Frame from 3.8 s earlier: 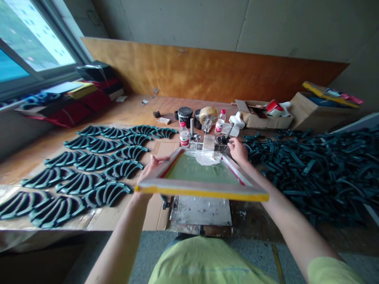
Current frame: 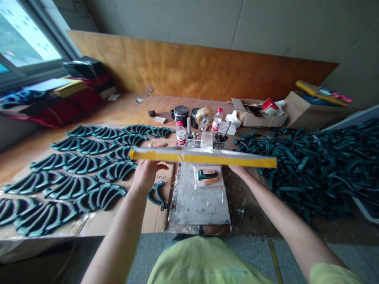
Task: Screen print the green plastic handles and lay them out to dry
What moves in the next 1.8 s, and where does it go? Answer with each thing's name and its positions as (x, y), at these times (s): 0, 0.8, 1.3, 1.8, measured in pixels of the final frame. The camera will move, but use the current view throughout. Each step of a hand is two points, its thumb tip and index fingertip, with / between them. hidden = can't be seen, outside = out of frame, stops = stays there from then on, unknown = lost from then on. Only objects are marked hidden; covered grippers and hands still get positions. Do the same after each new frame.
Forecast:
screen printing frame: (203, 158) (206, 139) (206, 139) (201, 188)
green plastic handle: (207, 175) (181, 190) (155, 204) hidden
green plastic handle: hidden (273, 175) (209, 174) hidden
right hand: (224, 160)/(223, 158) (270, 178)/(273, 174) (214, 178)/(210, 175) unknown

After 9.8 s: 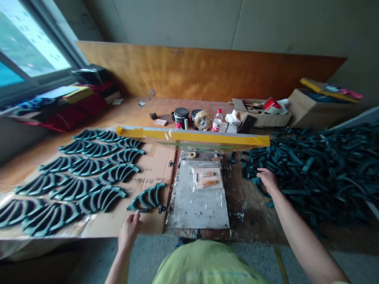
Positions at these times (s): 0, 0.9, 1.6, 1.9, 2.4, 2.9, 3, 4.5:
screen printing frame: (194, 141) (194, 141) (193, 178) (194, 194) (193, 193) (192, 193) (193, 194) (212, 141)
small squeegee: hidden hidden (203, 145) (201, 154) (204, 180) (201, 170) (200, 157) hidden
green plastic handle: (258, 174) (203, 177) hidden hidden hidden hidden hidden (133, 214)
left hand: (139, 209)/(140, 219) (151, 186)/(152, 191) (147, 162)/(160, 166) (169, 191)/(167, 183) (169, 191)/(169, 186) (168, 190)/(167, 184) (165, 188)/(166, 181) (136, 210)/(138, 216)
right hand: (256, 175)/(256, 169) (209, 179)/(205, 177) unknown

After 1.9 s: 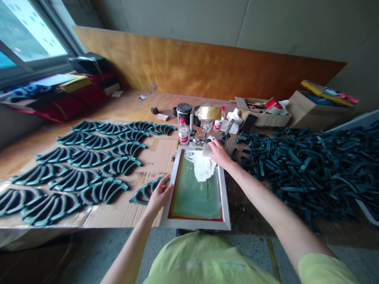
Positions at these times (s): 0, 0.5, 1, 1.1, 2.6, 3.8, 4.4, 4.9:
screen printing frame: (197, 188) (196, 187) (196, 187) (197, 188) (220, 136) (220, 136) (220, 136) (221, 144)
small squeegee: (207, 149) (209, 174) (207, 164) (205, 152) hidden hidden (208, 138) (208, 138)
bunch of green plastic handles: (146, 192) (146, 192) (146, 192) (146, 192) (146, 192) (133, 178) (157, 138) (159, 140)
green plastic handle: hidden hidden hidden hidden (255, 180) (200, 171) (196, 168) (199, 170)
left hand: (173, 184)/(170, 177) (173, 184)/(172, 179) (173, 183)/(171, 178) (171, 181)/(169, 175) (139, 203)/(140, 208) (152, 182)/(145, 183) (169, 144)/(163, 142) (166, 143)/(167, 144)
right hand: (211, 154)/(208, 145) (215, 173)/(210, 175) (208, 167)/(204, 164) (207, 157)/(202, 147) (251, 182)/(254, 179) (209, 176)/(206, 171) (210, 176)/(205, 172) (201, 181)/(196, 170)

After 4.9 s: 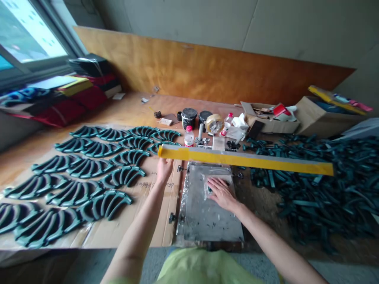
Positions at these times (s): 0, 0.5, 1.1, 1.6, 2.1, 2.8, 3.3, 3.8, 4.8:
screen printing frame: (237, 160) (221, 213) (208, 204) (206, 203) (215, 171) (180, 143) (180, 143) (209, 198) (206, 204)
small squeegee: (219, 144) (219, 144) (217, 183) (221, 190) (221, 155) (221, 155) (221, 155) (221, 155) (220, 195)
green plastic handle: (211, 188) hidden hidden hidden (224, 192) (167, 201) (163, 209) stops
green plastic handle: hidden hidden hidden hidden hidden (258, 172) (228, 184) hidden hidden
left hand: (173, 154)/(173, 154) (176, 182)/(181, 180) (182, 196)/(179, 188) (183, 196)/(180, 189) (170, 161)/(180, 162) (171, 197)/(169, 210) (167, 174)/(169, 176) (171, 182)/(178, 182) (182, 201)/(178, 193)
right hand: (209, 195)/(204, 183) (238, 169)/(235, 162) (223, 182)/(217, 184) (219, 187)/(216, 188) (239, 157)/(239, 154) (249, 177)/(247, 176) (231, 185)/(228, 179) unknown

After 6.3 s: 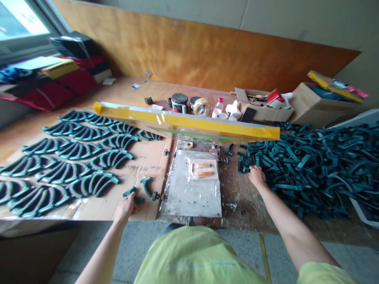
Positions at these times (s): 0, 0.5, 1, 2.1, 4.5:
screen printing frame: (188, 126) (188, 126) (183, 182) (185, 186) (184, 181)
small squeegee: hidden hidden (197, 138) (197, 172) (201, 137)
green plastic handle: (249, 166) (204, 167) hidden hidden hidden
left hand: (135, 191)/(138, 201) (139, 144)/(144, 150) (143, 163)/(156, 162) (161, 183)/(161, 176) (147, 163)/(157, 164)
right hand: (252, 172)/(250, 170) (208, 169)/(204, 168) unknown

